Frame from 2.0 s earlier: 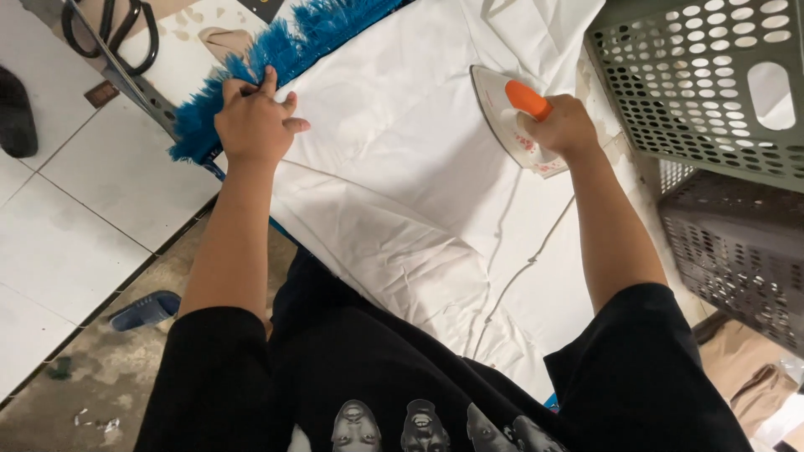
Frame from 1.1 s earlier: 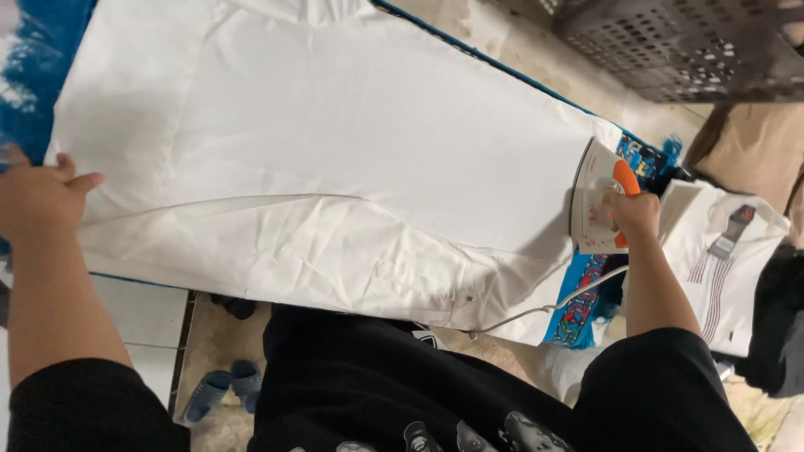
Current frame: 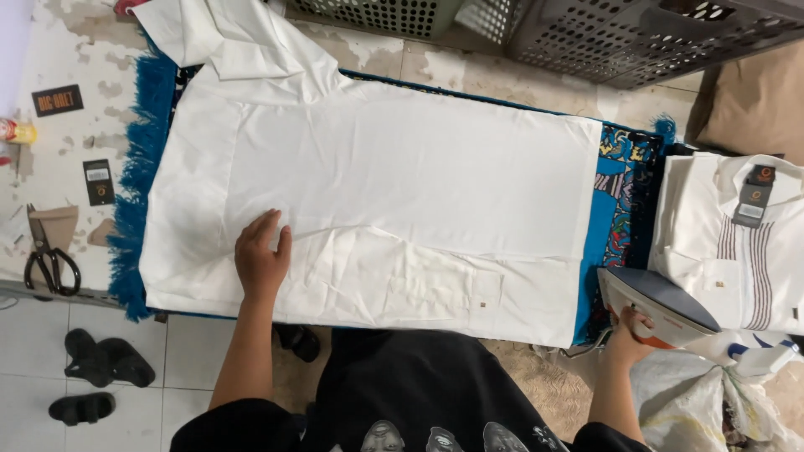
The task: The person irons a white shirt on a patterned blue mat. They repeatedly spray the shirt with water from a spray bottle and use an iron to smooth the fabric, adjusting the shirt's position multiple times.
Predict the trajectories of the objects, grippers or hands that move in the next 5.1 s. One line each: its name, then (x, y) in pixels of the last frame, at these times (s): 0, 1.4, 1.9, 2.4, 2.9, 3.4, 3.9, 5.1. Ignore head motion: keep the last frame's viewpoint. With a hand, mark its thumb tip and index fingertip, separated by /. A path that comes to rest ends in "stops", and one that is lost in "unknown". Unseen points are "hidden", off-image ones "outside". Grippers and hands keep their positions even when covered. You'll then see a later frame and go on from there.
plain white shirt: (371, 207) (377, 224) (362, 242) (362, 248) (361, 246) (380, 254) (382, 245) (378, 242)
left hand: (286, 229)/(280, 212) (231, 124)/(253, 114) (249, 233)/(246, 223) (228, 247)/(240, 250) (239, 268)/(246, 272) (246, 280)/(262, 277) (255, 292)/(259, 280) (223, 395)/(217, 423)
right hand: (657, 324)/(668, 322) (581, 175)/(568, 178) (572, 262)/(562, 247) (575, 282)/(567, 263) (559, 297)/(558, 282) (556, 307)/(552, 281) (562, 308)/(556, 279) (515, 270)/(538, 248)

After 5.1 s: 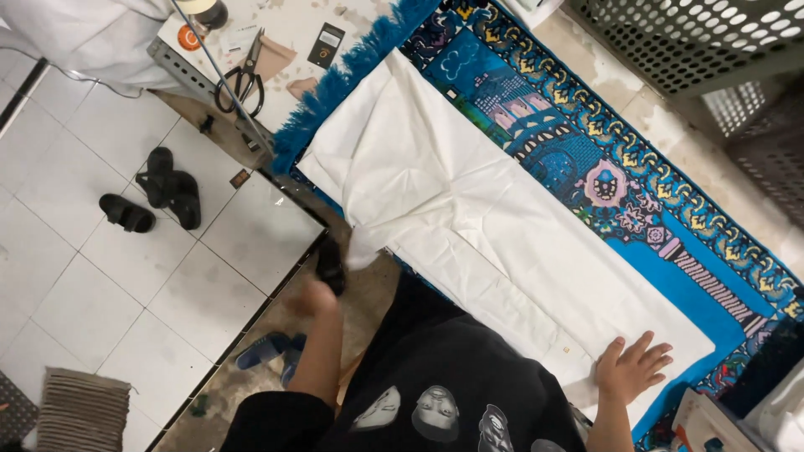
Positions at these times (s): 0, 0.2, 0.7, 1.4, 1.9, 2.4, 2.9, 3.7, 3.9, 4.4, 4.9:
plain white shirt: (484, 239) (484, 237) (482, 232) (472, 232) (478, 220) (479, 234) stops
left hand: (305, 279)/(282, 299) (354, 177)/(337, 163) (336, 175)/(334, 169) (398, 61)/(380, 62) (415, 59)/(389, 44) (416, 74)/(401, 48) (415, 142)/(403, 118) (357, 146)/(349, 125) (448, 155)/(455, 131) (509, 192)/(518, 165) (503, 191)/(512, 155)
right hand: (625, 338)/(654, 333) (622, 337)/(652, 333) (621, 336)/(651, 332) (617, 339)/(652, 330) (656, 288)/(682, 287) (651, 274)/(684, 280) (624, 320)/(670, 325) (614, 330)/(650, 338) (621, 315)/(663, 323) (653, 308)/(682, 302) (587, 362)/(596, 361)

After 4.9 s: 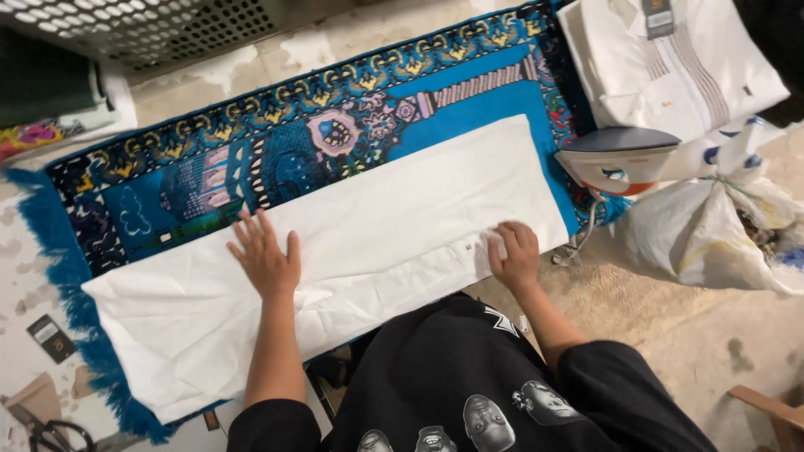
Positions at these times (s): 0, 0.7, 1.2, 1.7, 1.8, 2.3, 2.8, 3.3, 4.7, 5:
plain white shirt: (345, 257) (345, 257) (345, 257) (351, 258) (352, 256) (369, 249) (369, 249) (365, 250) (337, 259) (337, 259)
white spray bottle with blue nozzle: (707, 156) (708, 158) (592, 308) (372, 336) (341, 348) (313, 368) (280, 380) (385, 325) (687, 210) (697, 157)
left hand: (293, 234)/(260, 211) (177, 316)/(163, 311) (180, 400)/(192, 387) (108, 348)/(107, 342) (101, 326)/(90, 322) (105, 283)/(107, 282) (100, 272)/(102, 270) (113, 270)/(106, 269) (404, 425)/(401, 402) (400, 414)/(394, 393)
right hand: (489, 239)/(493, 230) (698, 145)/(731, 144) (589, 295)/(609, 275) (346, 346)/(342, 326) (316, 366)/(309, 351) (276, 389)/(270, 375) (236, 405)/(228, 398) (353, 329)/(350, 320) (725, 195)/(739, 221) (712, 143)/(719, 144)

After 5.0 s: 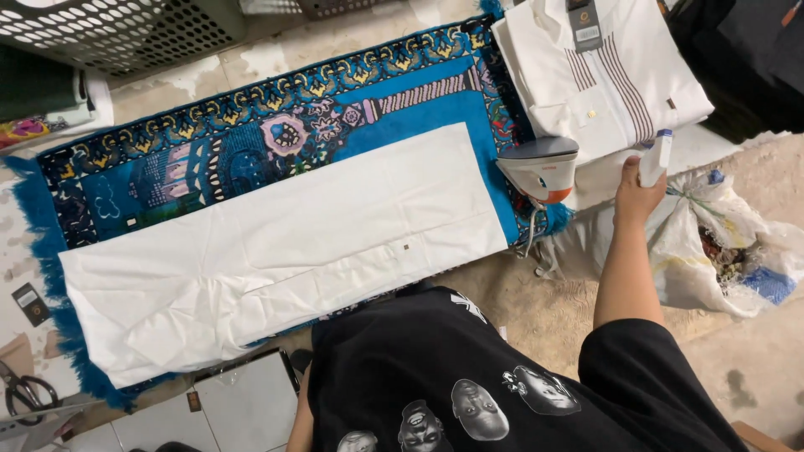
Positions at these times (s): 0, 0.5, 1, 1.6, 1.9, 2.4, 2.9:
iron with orange handle: (540, 169) (540, 169) (542, 157) (331, 224) (277, 251) (265, 263) (273, 225)
left hand: (329, 402)/(331, 382) (319, 366)/(325, 359) (264, 302)/(248, 299) (244, 288)/(246, 290) (204, 293)/(206, 290) (213, 297)/(218, 297) (214, 297)/(220, 296)
right hand: (636, 152)/(648, 153) (632, 210)/(639, 214) (521, 182)/(531, 180) (298, 232)/(313, 221) (238, 263)/(254, 254) (224, 278)/(238, 268) (231, 232)/(249, 229)

